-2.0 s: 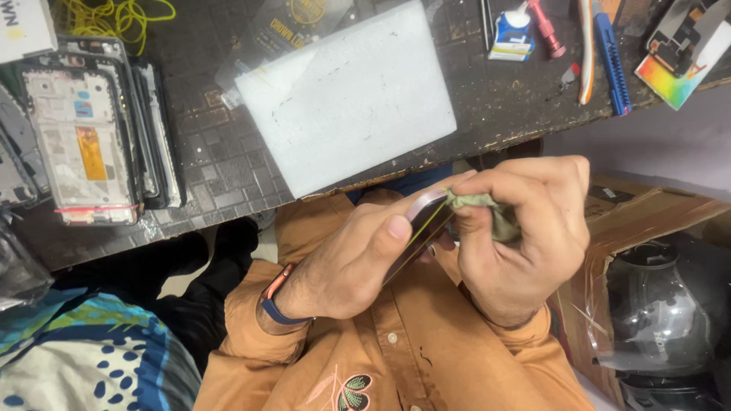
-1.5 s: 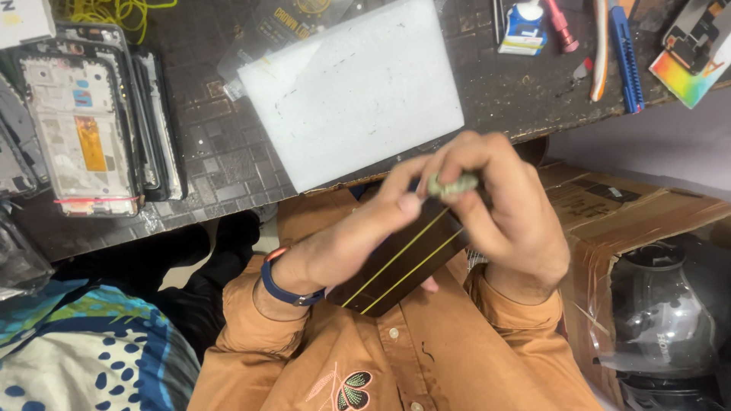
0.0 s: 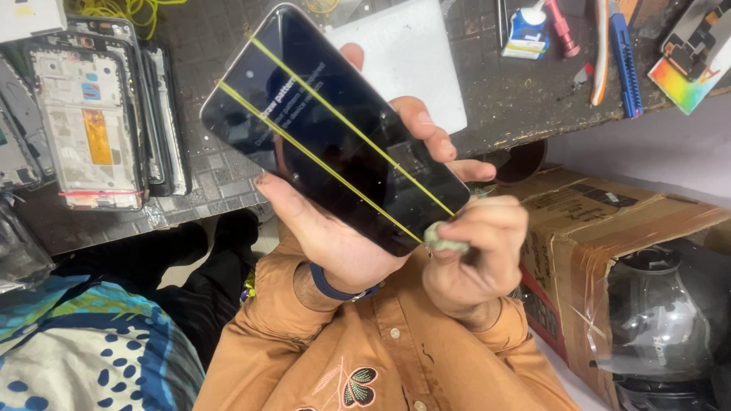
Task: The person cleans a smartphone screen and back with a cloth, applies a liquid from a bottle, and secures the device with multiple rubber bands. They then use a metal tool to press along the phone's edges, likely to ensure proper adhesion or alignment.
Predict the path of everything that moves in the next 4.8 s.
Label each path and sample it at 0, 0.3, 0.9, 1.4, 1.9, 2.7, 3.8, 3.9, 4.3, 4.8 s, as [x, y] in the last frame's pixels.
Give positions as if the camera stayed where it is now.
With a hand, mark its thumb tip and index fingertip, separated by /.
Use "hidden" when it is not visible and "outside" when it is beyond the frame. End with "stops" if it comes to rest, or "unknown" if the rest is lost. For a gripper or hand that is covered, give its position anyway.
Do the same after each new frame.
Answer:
black smartphone with yellow rubber bands: [335, 131] [333, 135] [331, 134] [330, 139] [324, 143] [330, 144] [314, 144] [312, 145] [312, 148] [302, 144]
small green cleaning cloth: [444, 239] [451, 232] [441, 232] [440, 237] [441, 237] [484, 251] [432, 246] [426, 252] [439, 260] [431, 262]
left hand: [246, 182]/[346, 76] [247, 190]/[341, 82] [253, 186]/[341, 89] [245, 182]/[334, 85] [252, 200]/[329, 88] [249, 195]/[333, 95] [238, 209]/[317, 103] [239, 211]/[315, 103] [238, 219]/[303, 104] [226, 217]/[288, 101]
right hand: [431, 237]/[446, 226] [446, 219]/[452, 217] [426, 222]/[432, 220] [437, 216]/[445, 220] [435, 220]/[437, 221] [480, 221]/[489, 227] [421, 231]/[430, 229] [418, 234]/[429, 233] [427, 238]/[440, 241] [421, 239]/[435, 244]

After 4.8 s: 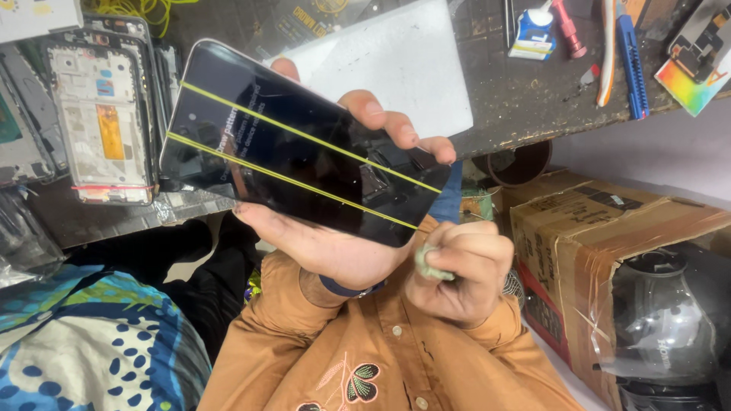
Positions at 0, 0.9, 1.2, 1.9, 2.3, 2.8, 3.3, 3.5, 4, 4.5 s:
black smartphone with yellow rubber bands: [304, 146] [299, 145] [298, 146] [293, 139] [290, 138] [286, 140] [286, 150] [280, 148] [287, 141] [320, 144]
small green cleaning cloth: [431, 264] [408, 261] [414, 242] [411, 244] [443, 243] [422, 234] [454, 268] [444, 237] [432, 268] [469, 217]
left hand: [229, 218]/[291, 105] [231, 209]/[288, 96] [230, 211]/[289, 96] [235, 224]/[292, 95] [239, 217]/[287, 95] [230, 225]/[279, 99] [229, 236]/[275, 105] [222, 234]/[268, 103] [207, 205]/[278, 88] [225, 175]/[347, 92]
right hand: [422, 241]/[434, 246] [402, 244]/[406, 248] [405, 229]/[418, 228] [401, 227]/[410, 232] [433, 218]/[441, 219] [409, 223]/[425, 222] [444, 245]/[463, 244] [428, 221]/[449, 210] [410, 255]/[428, 249] [453, 211]/[479, 196]

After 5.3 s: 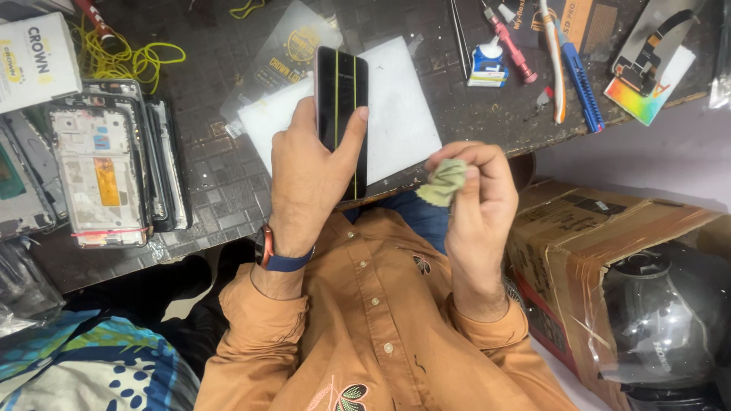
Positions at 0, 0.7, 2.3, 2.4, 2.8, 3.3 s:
small green cleaning cloth: [443, 183] [402, 159] [408, 146] stops
white plastic bottle: hidden hidden hidden outside [557, 47] [544, 56]
left hand: [363, 114]/[334, 121] [382, 163]/[367, 133] [364, 130]/[404, 107] [364, 129]/[403, 104] [369, 136]/[410, 123] [368, 133]/[410, 124]
right hand: [466, 161]/[455, 167] [421, 148]/[442, 116] unknown

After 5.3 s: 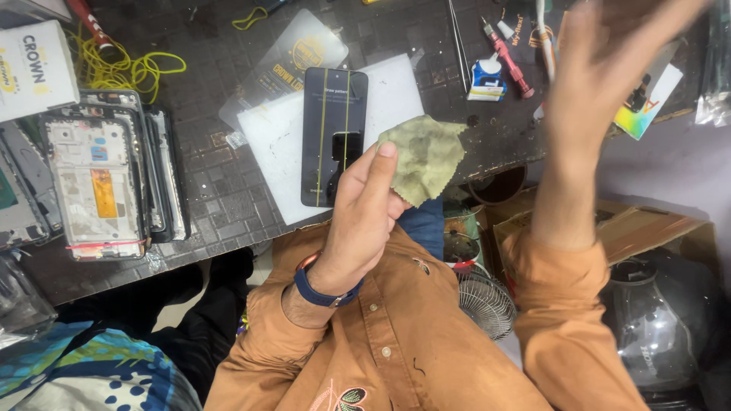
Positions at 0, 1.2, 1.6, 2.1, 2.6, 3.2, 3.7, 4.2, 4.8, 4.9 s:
black smartphone with yellow rubber bands: [333, 138] [333, 138] [333, 138] [342, 138] [341, 137] [321, 169] [329, 182] [330, 187] [351, 194] [343, 187]
small green cleaning cloth: [425, 156] [448, 232] [454, 222] [424, 204] [428, 230] [433, 247] [436, 250] [438, 249] [437, 222] [430, 216]
left hand: [388, 149]/[424, 140] [431, 224]/[424, 172] [395, 190]/[365, 151] [371, 163]/[310, 125] [375, 170]/[358, 116] [366, 202]/[363, 151] [239, 192]/[374, 157] [246, 191]/[373, 156] [268, 195]/[381, 156] [267, 197]/[378, 153]

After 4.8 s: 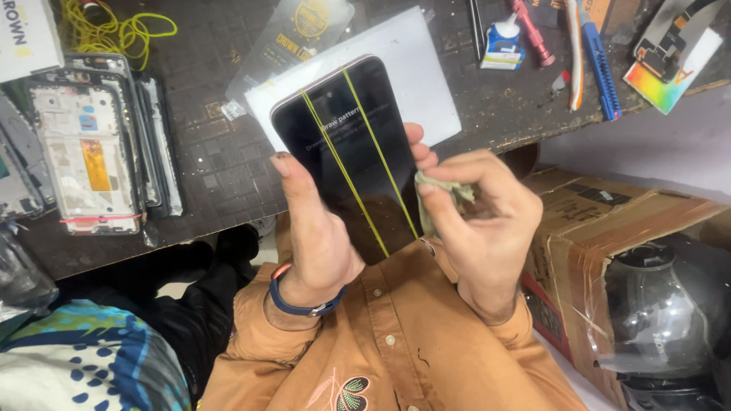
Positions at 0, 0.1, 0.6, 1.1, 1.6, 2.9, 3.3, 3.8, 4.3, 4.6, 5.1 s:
black smartphone with yellow rubber bands: [351, 160] [343, 152] [364, 163] [341, 164] [383, 184] [393, 175] [377, 174] [370, 178] [342, 153] [339, 149] [328, 162]
small green cleaning cloth: [443, 193] [436, 186] [450, 193] [453, 236] [465, 183] [475, 133] [461, 183] [450, 228] [468, 256] [461, 250] [447, 248]
left hand: [260, 159]/[384, 119] [260, 161]/[380, 116] [274, 160]/[388, 121] [250, 167]/[369, 114] [313, 175]/[391, 150] [325, 160]/[427, 165] [303, 164]/[410, 158] [294, 160]/[400, 138] [249, 148]/[381, 106] [240, 152]/[378, 110] [226, 184]/[365, 124]
right hand: [426, 190]/[430, 180] [423, 182]/[428, 170] [434, 185]/[438, 176] [437, 230]/[441, 220] [438, 168]/[447, 166] [454, 130]/[464, 125] [439, 174]/[444, 167] [428, 223]/[435, 213] [460, 245]/[469, 239] [453, 246]/[465, 238] [432, 238]/[450, 231]

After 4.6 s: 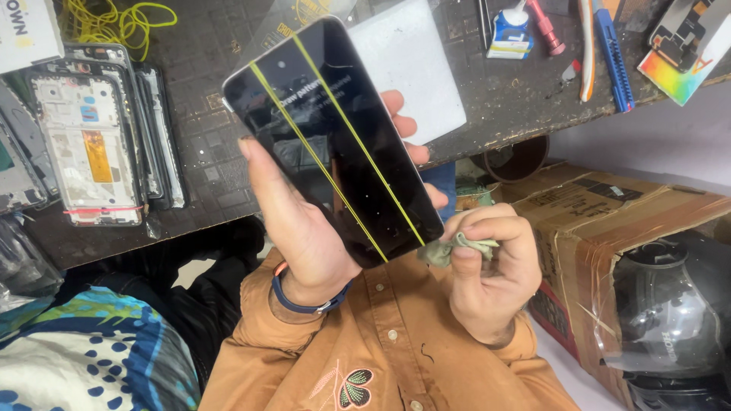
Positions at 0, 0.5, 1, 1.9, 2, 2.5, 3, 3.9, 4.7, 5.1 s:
black smartphone with yellow rubber bands: [336, 143] [325, 156] [335, 160] [323, 166] [317, 165] [310, 164] [309, 162] [306, 161] [297, 159] [334, 177]
small green cleaning cloth: [463, 247] [448, 245] [471, 226] [442, 245] [424, 250] [426, 249] [470, 229] [499, 221] [489, 221] [484, 215]
left hand: [235, 146]/[377, 102] [221, 179]/[364, 116] [219, 183]/[361, 111] [218, 186]/[361, 111] [216, 186]/[353, 113] [210, 187]/[347, 111] [205, 189]/[343, 115] [202, 195]/[345, 115] [201, 205]/[336, 114] [234, 195]/[375, 137]
right hand: [455, 242]/[467, 234] [433, 234]/[451, 227] [454, 216]/[471, 215] [438, 226]/[447, 231] [428, 229]/[437, 234] [418, 235]/[430, 236] [482, 215]/[478, 196] [513, 211]/[502, 192] [492, 206]/[485, 205] [478, 208]/[490, 200]

